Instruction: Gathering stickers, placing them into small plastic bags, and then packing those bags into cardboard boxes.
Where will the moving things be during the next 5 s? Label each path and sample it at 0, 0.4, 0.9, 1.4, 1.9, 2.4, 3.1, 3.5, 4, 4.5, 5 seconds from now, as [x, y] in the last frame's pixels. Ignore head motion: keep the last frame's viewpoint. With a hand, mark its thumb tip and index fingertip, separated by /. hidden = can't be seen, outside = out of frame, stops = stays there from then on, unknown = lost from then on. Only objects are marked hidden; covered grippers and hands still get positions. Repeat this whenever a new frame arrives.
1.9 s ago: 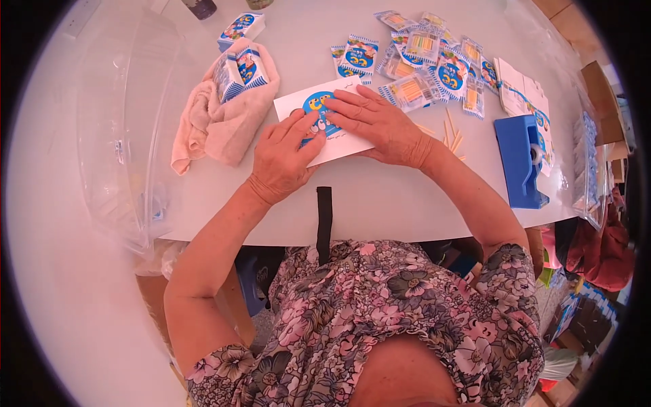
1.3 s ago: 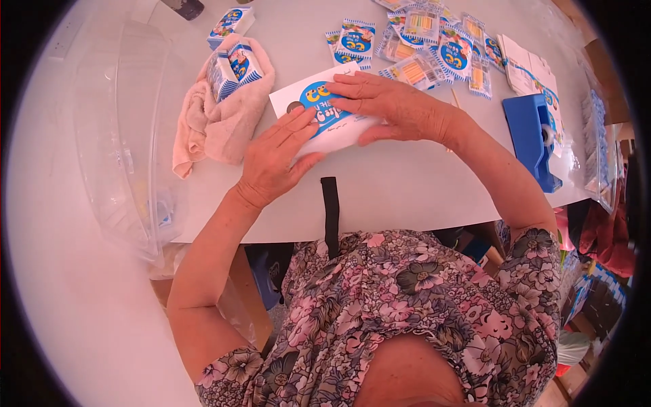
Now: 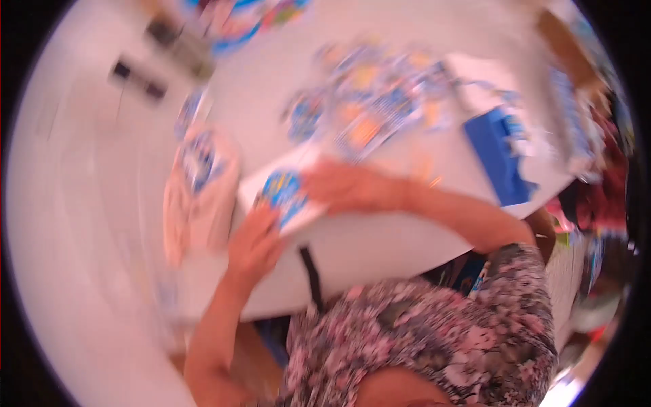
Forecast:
closed printed white-and-blue box: [285, 191] [301, 198] [318, 214] [315, 219] [311, 216] [312, 216] [314, 217] [314, 216] [323, 208] stops
strip of clear tape: hidden hidden [516, 167] [513, 163] [511, 161] [514, 165] [532, 184] [517, 201] [416, 234] [340, 227] [353, 214]
left hand: [285, 240]/[277, 227] [300, 226]/[272, 192] [309, 229]/[282, 205] [307, 220]/[270, 185] [314, 224]/[261, 184] [312, 225]/[269, 186] [301, 228]/[274, 200] [299, 228]/[272, 202] [315, 235]/[294, 201] [326, 234]/[311, 203] [330, 231]/[306, 202]
right hand: [333, 214]/[309, 198] [326, 214]/[311, 204] [521, 169]/[521, 168] [515, 168]/[511, 169] [516, 164]/[510, 164] [516, 168]/[514, 170] [527, 186]/[524, 185] [524, 199]/[519, 202] [418, 229]/[418, 238] [340, 227]/[345, 237] [361, 218]/[373, 203]

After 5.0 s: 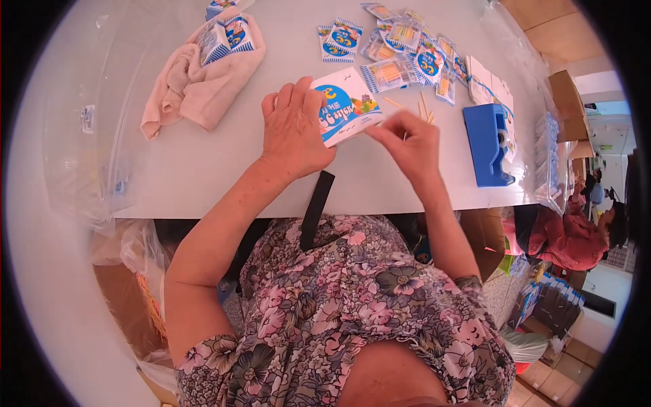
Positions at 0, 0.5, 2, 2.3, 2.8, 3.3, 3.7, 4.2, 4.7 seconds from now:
closed printed white-and-blue box: [338, 107] [352, 141] [405, 297] [404, 300] [404, 300] [404, 300] hidden hidden hidden
folding printed white-and-blue box: [492, 97] [492, 97] [492, 97] [492, 97] [492, 97] [492, 97] [485, 105] [485, 105] [485, 111]
left hand: [327, 140]/[321, 98] [321, 157]/[329, 101] [400, 201]/[416, 190] [399, 201]/[415, 191] [392, 210]/[410, 197] [399, 219]/[412, 204] [384, 220]/[398, 209] [382, 220]/[395, 209] [369, 220]/[384, 210]
right hand: [364, 135]/[377, 127] [326, 170]/[328, 114] [373, 284]/[398, 289] [371, 291]/[388, 285] [434, 263]/[432, 267] [495, 132]/[508, 114] [488, 119]/[495, 86] [487, 121]/[495, 88] [500, 108]/[509, 91]

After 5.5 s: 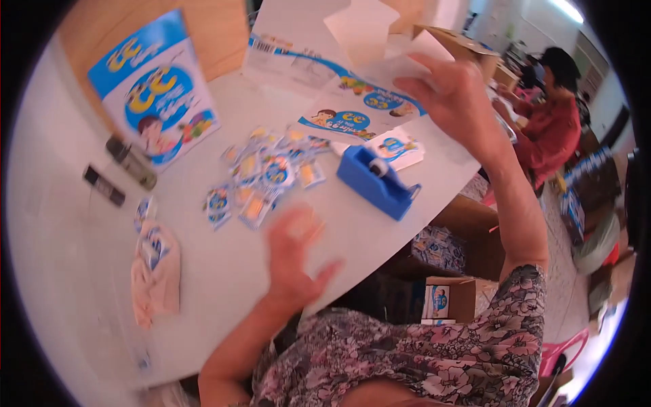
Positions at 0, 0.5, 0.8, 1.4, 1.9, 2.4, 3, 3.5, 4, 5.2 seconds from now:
folding printed white-and-blue box: [341, 76] [187, 259] [167, 264] [142, 294] [253, 263] [249, 273] [239, 274] [240, 271] [246, 271] [253, 282]
left hand: [336, 266]/[313, 236] [237, 289]/[150, 257] [199, 295]/[155, 279] [202, 318]/[184, 304] [271, 306]/[234, 267] [278, 316]/[233, 274] [256, 306]/[210, 283] [261, 303]/[240, 272] [254, 306]/[246, 279] [246, 281]/[220, 257]
right hand: [402, 86]/[404, 62] [234, 280]/[224, 290] [265, 226]/[254, 210] [308, 224]/[304, 191] [289, 293]/[279, 238] [263, 308]/[262, 275] [249, 302]/[255, 281] [243, 288]/[245, 277] [271, 287]/[263, 268] [262, 273]/[250, 252]

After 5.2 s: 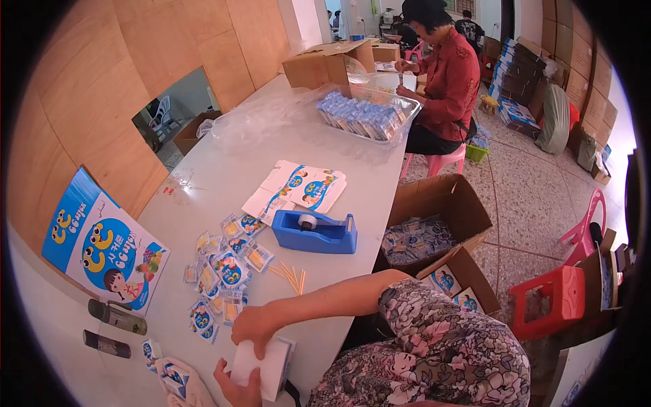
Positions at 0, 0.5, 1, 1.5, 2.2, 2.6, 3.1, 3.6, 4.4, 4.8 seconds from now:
folding printed white-and-blue box: [262, 366] [246, 385] [203, 395] stops
blue printed packet: [201, 317] [201, 317] [201, 317] [228, 357] [235, 352] [251, 352] [249, 354] [242, 359] stops
blue printed packet: [206, 332] [206, 332] [206, 332] [240, 368] [255, 366] [265, 360] [265, 364] [262, 368] [257, 375] [257, 375]
clear packet of sticks: [233, 309] [225, 316] [234, 368] stops
clear packet of sticks: hidden hidden [219, 305] [251, 317] stops
blue printed packet: [229, 271] [229, 271] [252, 291] [269, 293] stops
open blue printed packet: hidden hidden hidden hidden [238, 311] [243, 323] [218, 310] [263, 339] [272, 345] [281, 357]
left hand: [256, 368]/[224, 360] [260, 403]/[224, 393] [256, 404]/[237, 399] [254, 403]/[242, 398] [282, 361]/[259, 352] [283, 358]/[264, 351] [279, 359]/[259, 352] [266, 348]/[257, 344] [279, 343]/[278, 337] [282, 354]/[285, 346]
right hand: [266, 355]/[247, 344] [245, 342]/[234, 336] [245, 344]/[234, 328] [250, 361]/[234, 358] [245, 319]/[238, 315] [248, 326]/[232, 315] [217, 310]/[211, 303] [255, 326]/[255, 320] [272, 333]/[263, 325] [281, 346]/[270, 345]

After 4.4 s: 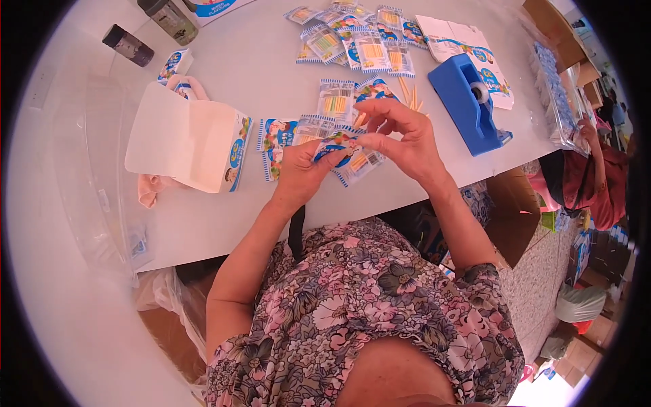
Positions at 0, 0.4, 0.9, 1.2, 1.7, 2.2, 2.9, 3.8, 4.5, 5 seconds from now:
open blue printed packet: [337, 149] [331, 170] [349, 162] [353, 166] [356, 181] [347, 171] [349, 154] [353, 158] [346, 162] [350, 164]
small bunch of orange sticks: [409, 94] [409, 94] [409, 94] [409, 94] [410, 100] [408, 104] [395, 112] [370, 148] hidden hidden
small bunch of orange sticks: [418, 122] [418, 122] [418, 122] [418, 122] [418, 122] [418, 122] hidden hidden [427, 137] [425, 118]
left hand: [342, 154]/[344, 146] [334, 167]/[341, 162] [350, 175]/[353, 165] [354, 176]/[355, 163] [356, 186]/[358, 173] [351, 180]/[355, 168] [351, 167]/[349, 158] [354, 171]/[356, 156] [349, 171]/[352, 157] [351, 173]/[356, 161]
right hand: [359, 139]/[358, 122] [347, 160]/[338, 148] [367, 171]/[370, 149] [368, 179]/[371, 158] [424, 116]/[413, 97] [420, 96]/[413, 94] [387, 121]/[385, 114] [374, 158]/[368, 142] [436, 135]/[433, 130] [418, 128]/[417, 130]

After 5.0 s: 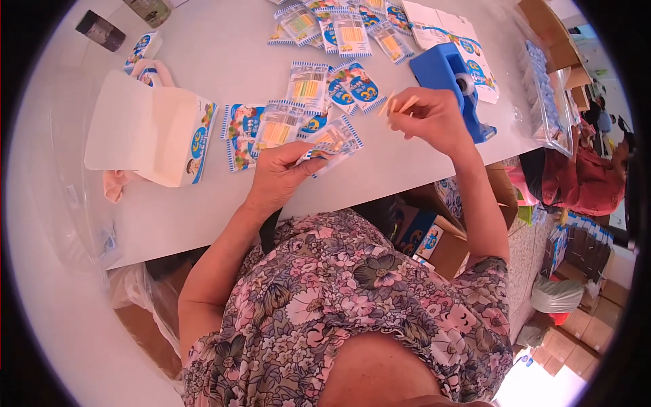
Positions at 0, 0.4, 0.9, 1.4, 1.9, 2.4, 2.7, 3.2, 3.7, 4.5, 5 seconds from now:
open blue printed packet: [319, 154] [324, 156] [322, 155] [334, 150] [335, 151] [337, 155] [331, 155] [334, 148] [324, 152] [354, 161] [244, 167]
small bunch of orange sticks: [404, 108] [366, 134] [357, 137] [341, 147] hidden hidden hidden hidden hidden hidden hidden
single orange stick: [387, 103] [387, 103] [387, 103] [387, 103] [387, 103] [383, 108] [381, 110] [370, 118] [330, 141] hidden hidden
left hand: [321, 163]/[326, 151] [324, 166]/[325, 152] [326, 166]/[329, 150] [332, 167]/[336, 150] [332, 167]/[336, 150] [333, 169]/[337, 152] [329, 169]/[332, 152] [330, 162]/[334, 146] [331, 169]/[336, 153] [348, 181]/[352, 171] [245, 174]/[239, 163]
right hand: [396, 117]/[395, 120] [357, 142]/[356, 139] [343, 150]/[340, 144] [354, 138]/[346, 128] [360, 140]/[348, 132] [378, 118]/[366, 102] [391, 113]/[385, 109] [377, 115]/[378, 97] [341, 144]/[332, 127] [360, 171]/[361, 160] [340, 167]/[334, 151]

